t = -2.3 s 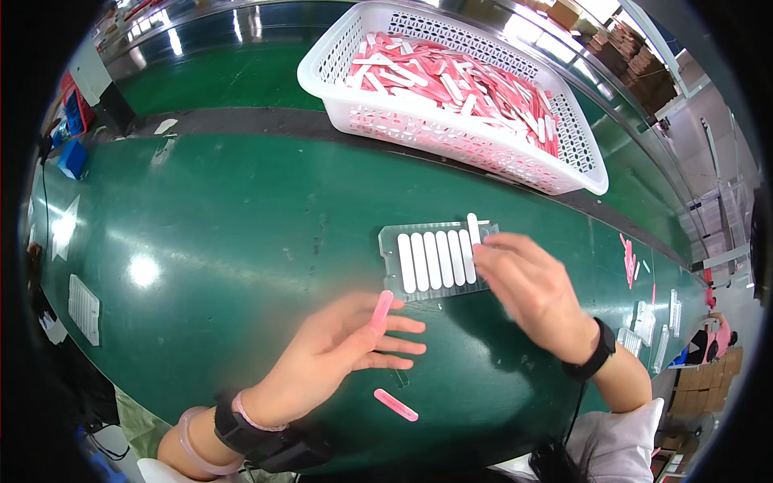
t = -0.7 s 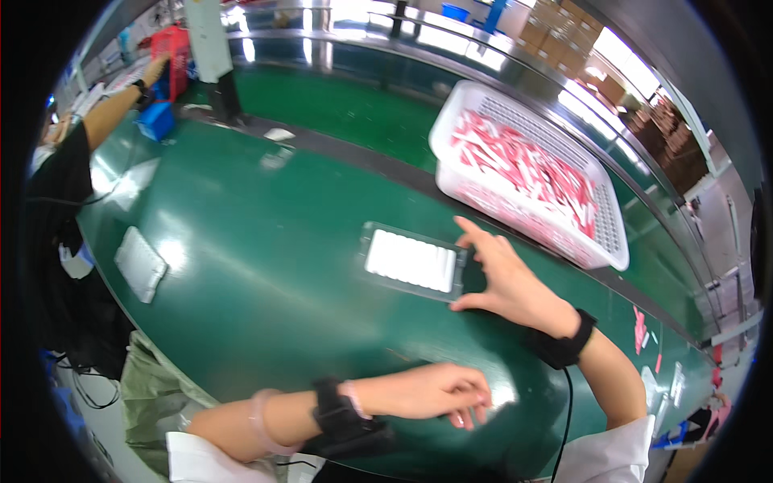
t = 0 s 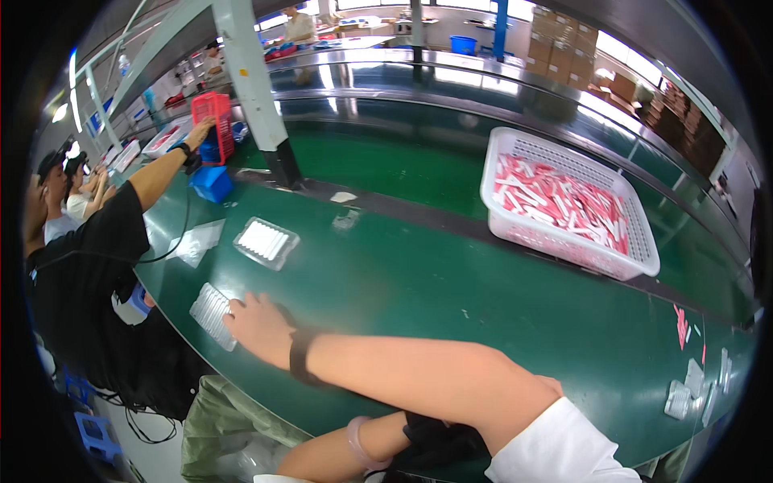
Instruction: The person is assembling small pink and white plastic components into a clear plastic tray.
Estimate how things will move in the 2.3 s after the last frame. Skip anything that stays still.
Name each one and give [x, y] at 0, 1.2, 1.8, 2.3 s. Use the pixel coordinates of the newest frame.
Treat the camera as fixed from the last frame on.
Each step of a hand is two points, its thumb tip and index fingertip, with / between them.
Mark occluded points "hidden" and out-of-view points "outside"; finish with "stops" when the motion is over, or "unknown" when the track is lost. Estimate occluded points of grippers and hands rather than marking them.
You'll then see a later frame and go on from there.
clear plastic tray: [215, 316] [326, 366] [541, 315] [578, 393]
pink and white stick: [508, 430] [508, 430] [508, 430] [494, 438]
left hand: [500, 451]/[513, 435] [523, 456]/[543, 437] [527, 432]/[541, 415] [494, 441]/[499, 433]
right hand: [247, 337]/[237, 319] [315, 363]/[315, 327] [551, 337]/[541, 277] [568, 418]/[578, 387]

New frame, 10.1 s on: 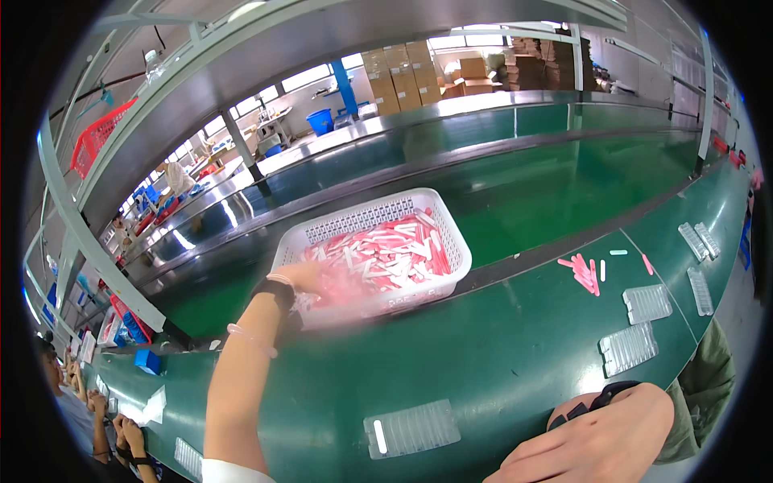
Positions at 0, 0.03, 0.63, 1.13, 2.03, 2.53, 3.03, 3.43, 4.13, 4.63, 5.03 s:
bunch of pink and white sticks: hidden hidden [342, 278] [303, 240] [342, 432] [349, 428] [337, 424] [331, 416] [346, 424] [338, 421] [336, 418]
pink and white stick: hidden hidden hidden hidden hidden hidden [361, 382] [374, 411] [372, 415] stops
pink and white stick: hidden hidden hidden hidden hidden hidden hidden hidden [359, 411] [383, 415] [385, 410]
left hand: [332, 300]/[331, 275] [334, 302]/[335, 274] [345, 281]/[335, 280] [305, 240]/[313, 243] [349, 430]/[365, 434] [354, 434]/[367, 430] [340, 423]/[352, 421] [337, 427]/[348, 412] [345, 431]/[361, 426] [342, 426]/[351, 425] [338, 421]/[348, 414]
right hand: outside outside outside outside [356, 434]/[345, 390] [372, 431]/[369, 399] [361, 381]/[366, 380] [391, 442]/[370, 426] [355, 411]/[354, 403] [393, 419]/[379, 403] [388, 414]/[380, 407]

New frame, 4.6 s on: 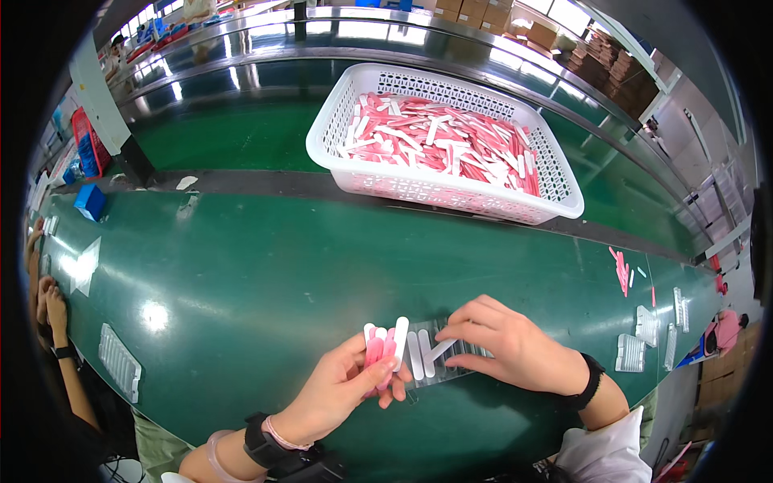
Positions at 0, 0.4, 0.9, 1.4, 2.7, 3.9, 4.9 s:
clear plastic tray: [447, 351] [447, 351] [447, 351] [460, 360] [442, 334] stops
bunch of pink and white sticks: [383, 351] [373, 343] [362, 340] [372, 346] [389, 365] [385, 363] [380, 359]
pink and white stick: [441, 349] [447, 343] [450, 342] [431, 333] stops
pink and white stick: hidden hidden hidden hidden [407, 363] [439, 340] [442, 331]
left hand: [392, 362]/[401, 360] [381, 351]/[390, 339] [373, 343]/[381, 322] [379, 353]/[391, 344] [404, 373]/[416, 355] [398, 370]/[410, 357] [389, 360]/[404, 357]
right hand: [457, 358]/[448, 334] [459, 351]/[446, 339] [473, 357]/[458, 348] [494, 381]/[476, 338] [417, 363]/[421, 342] [446, 339]/[450, 304] [479, 373]/[463, 352]

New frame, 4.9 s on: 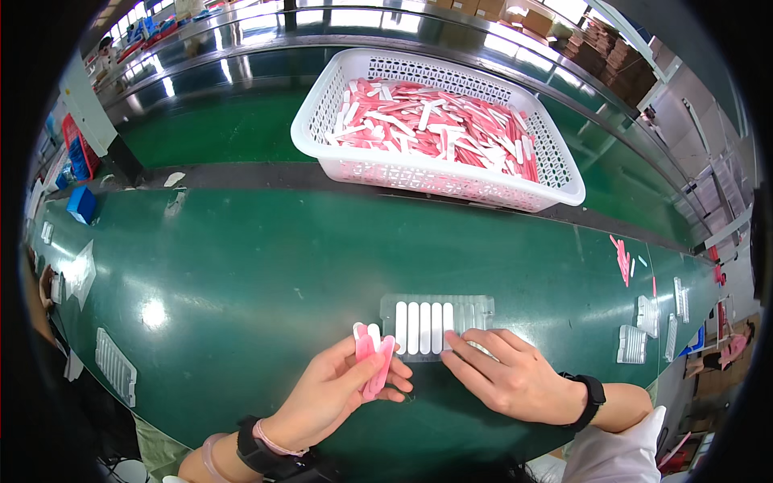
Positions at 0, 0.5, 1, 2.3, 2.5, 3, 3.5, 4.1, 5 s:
clear plastic tray: [437, 327] [437, 327] [437, 327] [437, 327] [437, 327] [437, 327] [312, 286] [134, 243] [134, 243]
clear plastic tray: [116, 366] [116, 366] [116, 366] [116, 366] [116, 366] [116, 366] [116, 366] [126, 367] [452, 314]
pink and white stick: [401, 327] [401, 327] [401, 327] [401, 327] [401, 327] [401, 327] [270, 286] [122, 247] hidden
bunch of pink and white sticks: [373, 356] [379, 367] [389, 365] [396, 376] [392, 376] [398, 378] [428, 419] [412, 392] [385, 346]
pink and white stick: [413, 327] [413, 327] [413, 327] [413, 327] [413, 327] [413, 327] [285, 286] [127, 246] hidden
pink and white stick: [425, 327] [425, 327] [425, 327] [425, 327] [425, 327] [425, 327] [295, 286] [132, 244] hidden
pink and white stick: [436, 327] [436, 327] [436, 327] [436, 327] [436, 327] [436, 327] [307, 286] [138, 242] hidden
pink and white stick: [448, 326] [450, 325] [450, 325] [450, 325] [450, 325] [450, 325] [312, 288] [142, 240] hidden
pink and white stick: hidden [411, 368] [467, 297] [459, 326] [459, 326] [459, 326] [329, 286] [147, 238] hidden
pink and white stick: hidden hidden hidden [471, 325] [471, 325] [471, 325] [339, 286] [153, 236] hidden
pink and white stick: hidden hidden hidden [421, 376] [476, 308] [477, 325] [363, 283] [158, 235] hidden
left hand: [382, 357]/[398, 353] [399, 375]/[408, 358] [403, 379]/[415, 356] [410, 387]/[426, 373] [407, 384]/[422, 376] [411, 383]/[425, 380] [431, 424]/[452, 390] [418, 449]/[430, 452] [396, 360]/[409, 349]
right hand: [476, 367]/[459, 347] [424, 365]/[418, 349] [470, 295]/[474, 285] [441, 375]/[429, 357] [494, 291]/[497, 292] [481, 330]/[491, 292] [378, 322]/[355, 225] [132, 406]/[109, 369] [462, 342]/[439, 288]

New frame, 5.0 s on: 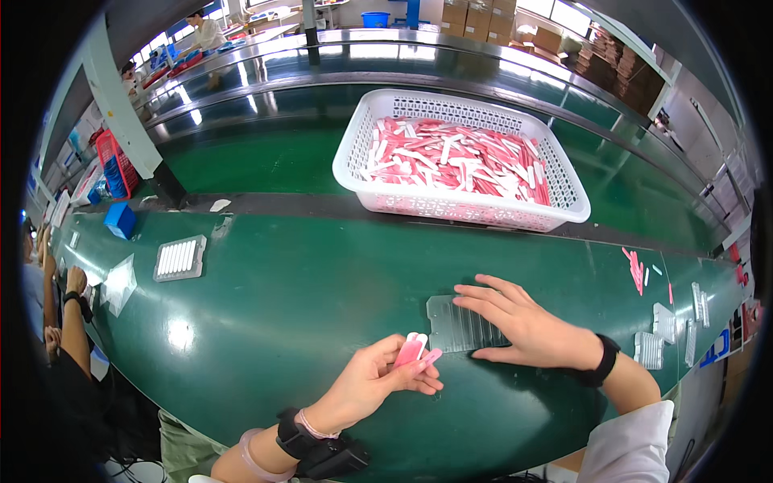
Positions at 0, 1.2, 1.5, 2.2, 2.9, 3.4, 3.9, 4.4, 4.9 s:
pink and white stick: [429, 359] [446, 332] stops
pink and white stick: hidden [427, 365] [462, 309] hidden hidden [456, 330] [456, 330] [456, 330] hidden
pink and white stick: hidden hidden hidden hidden [438, 350] [477, 316] [466, 328] [466, 328] hidden
left hand: [422, 364]/[434, 356] [419, 368]/[431, 353] [410, 357]/[424, 351] [415, 367]/[432, 364] [415, 363]/[428, 355] [414, 364]/[429, 348] [414, 365]/[424, 347] [413, 364]/[417, 357] [417, 366]/[426, 359]
right hand: [481, 351]/[460, 302] [442, 363]/[428, 342] [466, 304]/[467, 297] [439, 356]/[432, 344] [443, 353]/[436, 342] [480, 305]/[476, 303] [459, 347]/[448, 307] [479, 299]/[483, 288] [440, 351]/[438, 339]

